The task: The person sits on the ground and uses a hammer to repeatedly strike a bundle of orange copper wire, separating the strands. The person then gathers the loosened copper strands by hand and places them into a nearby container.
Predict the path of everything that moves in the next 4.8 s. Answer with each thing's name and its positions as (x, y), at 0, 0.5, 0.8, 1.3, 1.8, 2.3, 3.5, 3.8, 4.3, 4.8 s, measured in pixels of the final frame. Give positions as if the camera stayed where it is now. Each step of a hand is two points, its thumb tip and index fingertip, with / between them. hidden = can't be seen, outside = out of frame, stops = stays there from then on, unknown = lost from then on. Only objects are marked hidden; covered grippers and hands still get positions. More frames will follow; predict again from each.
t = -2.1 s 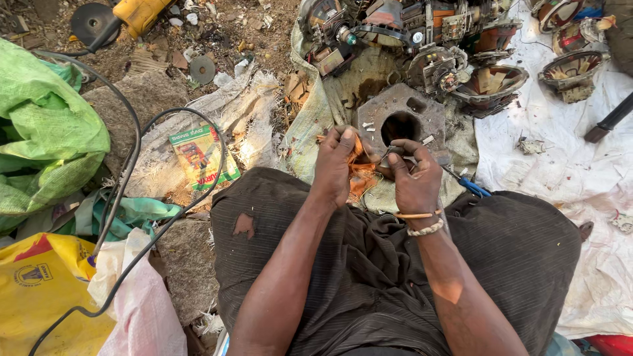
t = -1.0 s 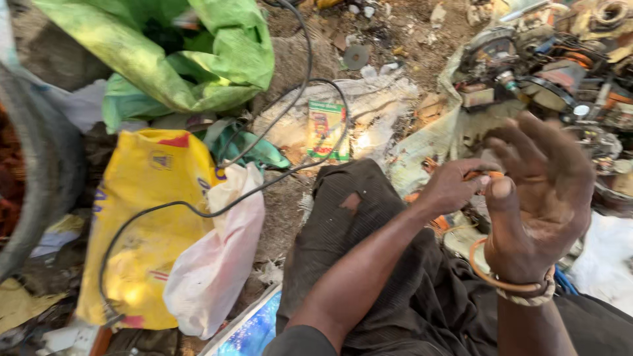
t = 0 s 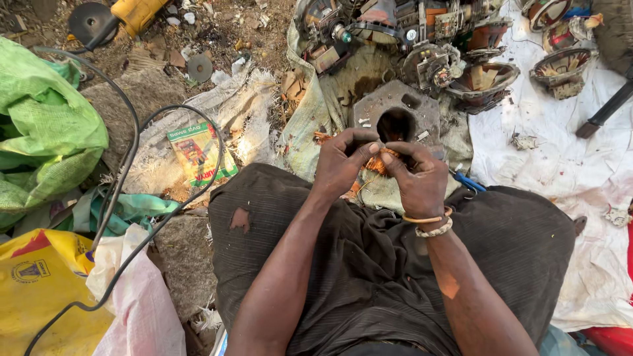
loose copper wire bundle: (378, 160) (379, 163) (373, 162) (378, 154) (385, 155) (385, 160) (369, 128) (389, 133) (456, 108) (392, 151)
left hand: (378, 146)/(377, 137) (381, 150)/(381, 143) (385, 164)/(390, 150) (385, 159)/(382, 141) (381, 151)/(376, 151) (391, 165)/(388, 146) (361, 123)/(360, 111) (376, 138)/(373, 113) (367, 126)/(373, 131) (343, 113)/(324, 76)
right hand: (387, 156)/(391, 144) (389, 156)/(390, 146) (392, 161)/(394, 151) (400, 165)/(399, 154) (401, 166)/(399, 155) (422, 133)/(423, 130) (420, 139)/(390, 147) (414, 124)/(395, 138) (471, 117)/(472, 94) (392, 146)/(393, 135)

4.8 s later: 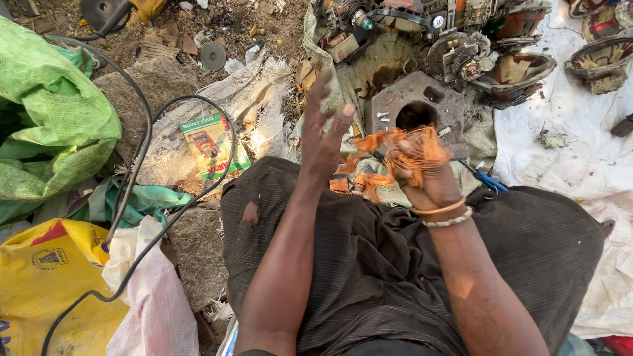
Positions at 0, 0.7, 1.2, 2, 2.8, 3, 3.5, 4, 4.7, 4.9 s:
loose copper wire bundle: (408, 151) (419, 196) hidden hidden hidden hidden hidden hidden hidden hidden
copper wire coil on core: (367, 185) (367, 185) (367, 185) (367, 185) (389, 186) (414, 189) (410, 171) (401, 164) (389, 156) (391, 161)
left hand: (358, 110)/(340, 72) (434, 184)/(423, 173) (483, 258)/(462, 213) (59, 245)/(36, 241) (381, 183)/(379, 174) (401, 183)/(400, 174) (408, 169)/(406, 162) (399, 152)/(401, 150) (380, 140)/(386, 140) (392, 140)/(394, 138)
right hand: (408, 146)/(409, 134) (474, 192)/(439, 166) (462, 211)/(415, 186) (425, 209)/(422, 199) (441, 208)/(437, 200) (415, 200)/(413, 184) (418, 174)/(415, 162) (410, 163)/(407, 156) (395, 167)/(396, 163) (407, 154)/(413, 141)

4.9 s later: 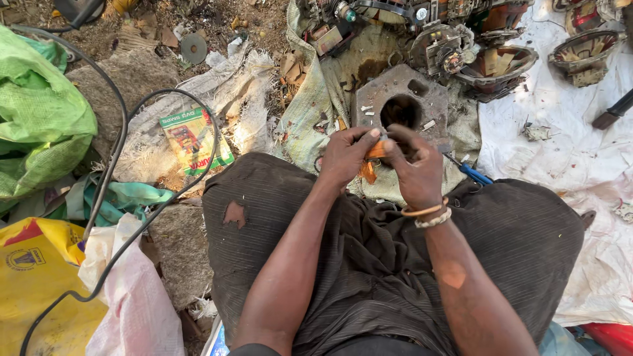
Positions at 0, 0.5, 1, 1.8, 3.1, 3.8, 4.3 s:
copper wire coil on core: (374, 153) (373, 129) (363, 134) (369, 130) (398, 159) (412, 176) (401, 173)
metal hammer: (435, 175) (435, 175) (398, 157) (422, 148) (433, 166) stops
left hand: (375, 132)/(377, 130) (372, 143)/(361, 127) (370, 147)/(350, 108) (372, 147)/(342, 108) (382, 150)/(382, 136) (371, 145)/(368, 137) (360, 141)/(361, 139)
right hand: (390, 145)/(395, 132) (427, 164)/(439, 163) (394, 165)/(395, 170) (413, 162)/(408, 166) (391, 170)/(397, 153) (397, 176)/(398, 161) (403, 165)/(398, 156)

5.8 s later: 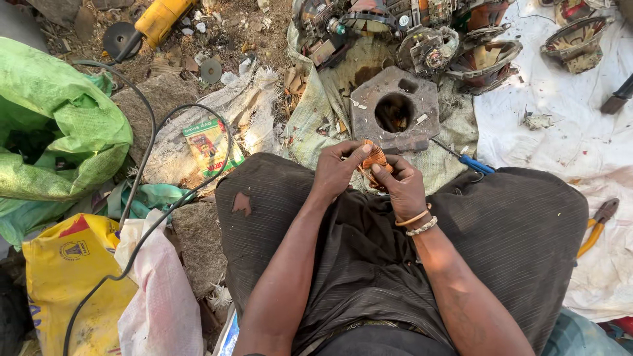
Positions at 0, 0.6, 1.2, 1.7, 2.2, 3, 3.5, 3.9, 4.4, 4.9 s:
copper wire coil on core: (373, 160) (374, 164) (378, 165) (386, 164) (379, 165) (377, 172) (378, 174) (371, 174) (373, 156) (371, 161)
left hand: (368, 149)/(369, 149) (361, 144)/(359, 148) (364, 151)/(365, 149) (367, 161)/(366, 159) (366, 154)/(367, 150) (374, 163)/(372, 154) (374, 162)/(373, 158) (368, 154)/(368, 146) (365, 150)/(365, 145) (368, 147)/(370, 140)
right hand: (378, 167)/(378, 158) (379, 167)/(380, 159) (383, 167)/(386, 158) (395, 162)/(396, 153) (378, 167)/(386, 149) (386, 161)/(392, 153) (374, 172)/(390, 143) (376, 166)/(379, 155) (370, 168)/(378, 162) (395, 161)/(386, 156)

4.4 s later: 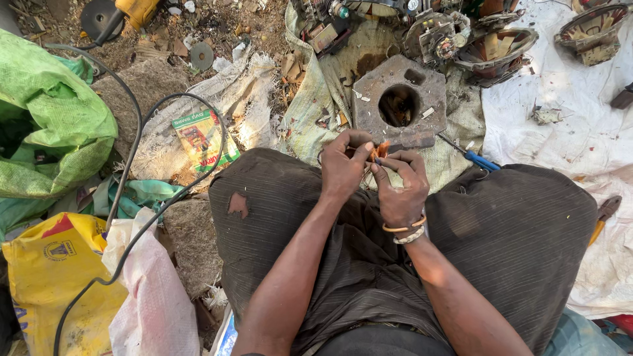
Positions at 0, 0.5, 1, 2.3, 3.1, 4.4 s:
copper wire coil on core: (378, 152) (375, 157) hidden (371, 141) (380, 147) (372, 146)
left hand: (370, 145)/(369, 139) (373, 143)/(374, 135) (357, 120)/(361, 112) (369, 138)/(368, 114) (376, 129)/(379, 122) (374, 126)/(376, 123)
right hand: (375, 165)/(383, 159) (400, 158)/(390, 151) (319, 132)/(330, 83) (389, 147)/(392, 134) (386, 146)/(389, 135) (394, 139)/(396, 130)

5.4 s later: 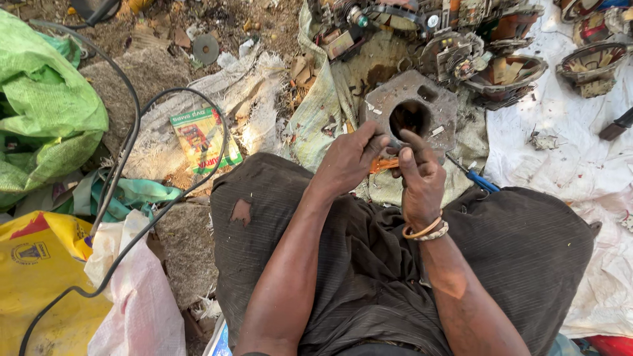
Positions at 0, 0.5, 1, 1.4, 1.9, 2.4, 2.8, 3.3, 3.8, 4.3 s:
copper wire coil on core: (384, 164) (396, 134) (389, 125) (387, 149) (380, 152) (386, 153) (388, 151) (382, 152) (385, 150) (384, 146)
left hand: (386, 135)/(379, 138) (398, 147)/(392, 129) (388, 129)/(381, 116) (386, 139)/(384, 132) (380, 132)/(380, 122) (389, 145)/(387, 137) (385, 146)/(386, 124) (383, 140)/(381, 121) (382, 138)/(380, 120) (381, 128)/(381, 118)
right hand: (400, 153)/(399, 142) (453, 107)/(436, 103) (361, 107)/(378, 72) (401, 143)/(406, 130) (398, 146)/(402, 134) (403, 147)/(406, 136) (393, 152)/(400, 138) (388, 155)/(393, 142) (413, 137)/(400, 133) (434, 132)/(445, 72)

